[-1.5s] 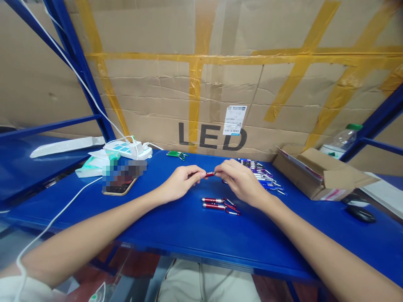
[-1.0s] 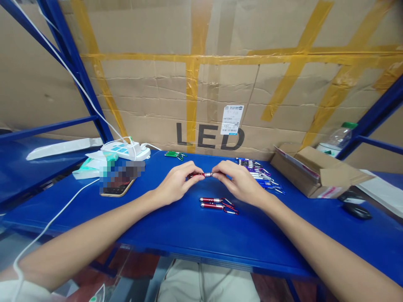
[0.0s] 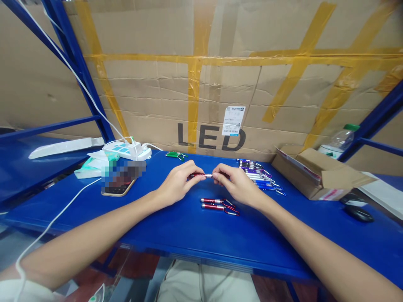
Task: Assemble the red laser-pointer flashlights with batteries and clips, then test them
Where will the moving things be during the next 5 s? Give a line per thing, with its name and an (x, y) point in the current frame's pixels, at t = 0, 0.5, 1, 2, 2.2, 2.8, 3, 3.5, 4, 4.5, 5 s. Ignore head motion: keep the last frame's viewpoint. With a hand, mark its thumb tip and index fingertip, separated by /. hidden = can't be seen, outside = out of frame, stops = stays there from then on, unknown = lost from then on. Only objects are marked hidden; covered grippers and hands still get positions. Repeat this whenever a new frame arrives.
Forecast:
right hand: (212, 174)/(214, 181) (211, 173)/(214, 176) (216, 172)/(216, 177) (214, 172)/(214, 174) (213, 172)/(210, 176) (213, 171)/(207, 171) (213, 171)/(206, 169) stops

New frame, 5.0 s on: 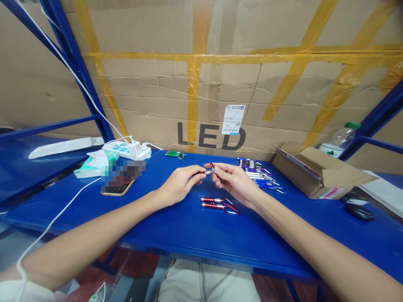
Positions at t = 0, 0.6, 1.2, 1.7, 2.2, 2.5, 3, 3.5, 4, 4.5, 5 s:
red laser-pointer flashlight: (203, 173) (204, 173) (203, 171) (203, 171) (204, 171) (204, 172) (204, 172) (204, 172) (201, 168) (201, 174) (212, 193)
red carabiner clip: (210, 166) (210, 165) (212, 165) (212, 166) (213, 165) (213, 166) (212, 166) (213, 167) (212, 166) (218, 173) (228, 192)
left hand: (205, 174)/(207, 177) (205, 174)/(206, 177) (205, 173)/(206, 176) (205, 173)/(206, 176) (207, 173)/(207, 176) (207, 174)/(208, 177) (208, 174)/(208, 178) (208, 174)/(208, 178) (204, 170)/(205, 173) (205, 176)/(207, 175) (210, 194)/(211, 193)
right hand: (212, 168)/(205, 166) (212, 166)/(204, 164) (214, 165)/(206, 159) (214, 166)/(207, 158) (215, 166)/(207, 160) (215, 164)/(207, 161) (215, 163)/(206, 161) (215, 163)/(206, 161) (215, 165)/(205, 161) (220, 168)/(223, 177) (229, 191)/(239, 194)

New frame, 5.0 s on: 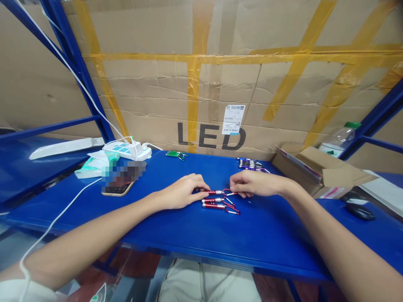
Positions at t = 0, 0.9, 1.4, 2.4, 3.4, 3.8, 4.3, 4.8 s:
red laser-pointer flashlight: (213, 200) (212, 192) stops
red laser-pointer flashlight: (214, 206) (213, 196) (210, 196) (223, 159) (217, 178) (217, 178) (218, 171) (218, 169)
left hand: (210, 194)/(212, 193) (210, 197)/(208, 190) (197, 158)/(199, 163) (182, 144)/(204, 155) (177, 143)/(200, 154) stops
right hand: (229, 191)/(240, 194) (215, 201)/(219, 192) (213, 200)/(217, 195) (220, 162)/(215, 163) (215, 179)/(212, 185) (214, 179)/(212, 184) (216, 173)/(213, 177) (218, 171)/(214, 174)

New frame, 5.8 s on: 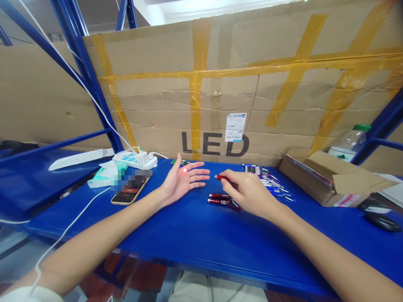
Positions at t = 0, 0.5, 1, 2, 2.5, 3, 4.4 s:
red laser-pointer flashlight: (223, 178) (223, 178) (223, 178) (224, 181) (227, 172) (231, 179) (219, 210)
right hand: (222, 179)/(219, 183) (222, 180)/(217, 182) (223, 180)/(218, 184) (223, 182)/(217, 186) (228, 176)/(221, 177) (230, 179)/(223, 181) (221, 219)/(230, 215)

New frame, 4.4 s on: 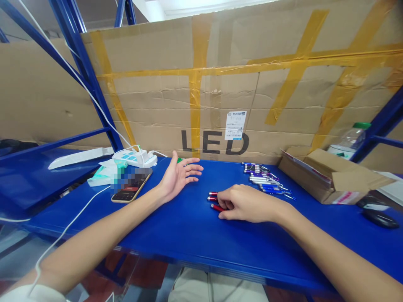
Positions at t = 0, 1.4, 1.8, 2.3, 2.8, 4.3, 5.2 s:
red laser-pointer flashlight: (213, 199) (218, 174) (223, 172) (220, 180) (222, 186) (222, 187) (224, 206)
right hand: (220, 216)/(230, 212) (220, 178)/(214, 175) (221, 174)/(215, 174) (219, 181)/(216, 185) (222, 184)/(220, 193) (220, 188)/(216, 193) (221, 199)/(223, 201)

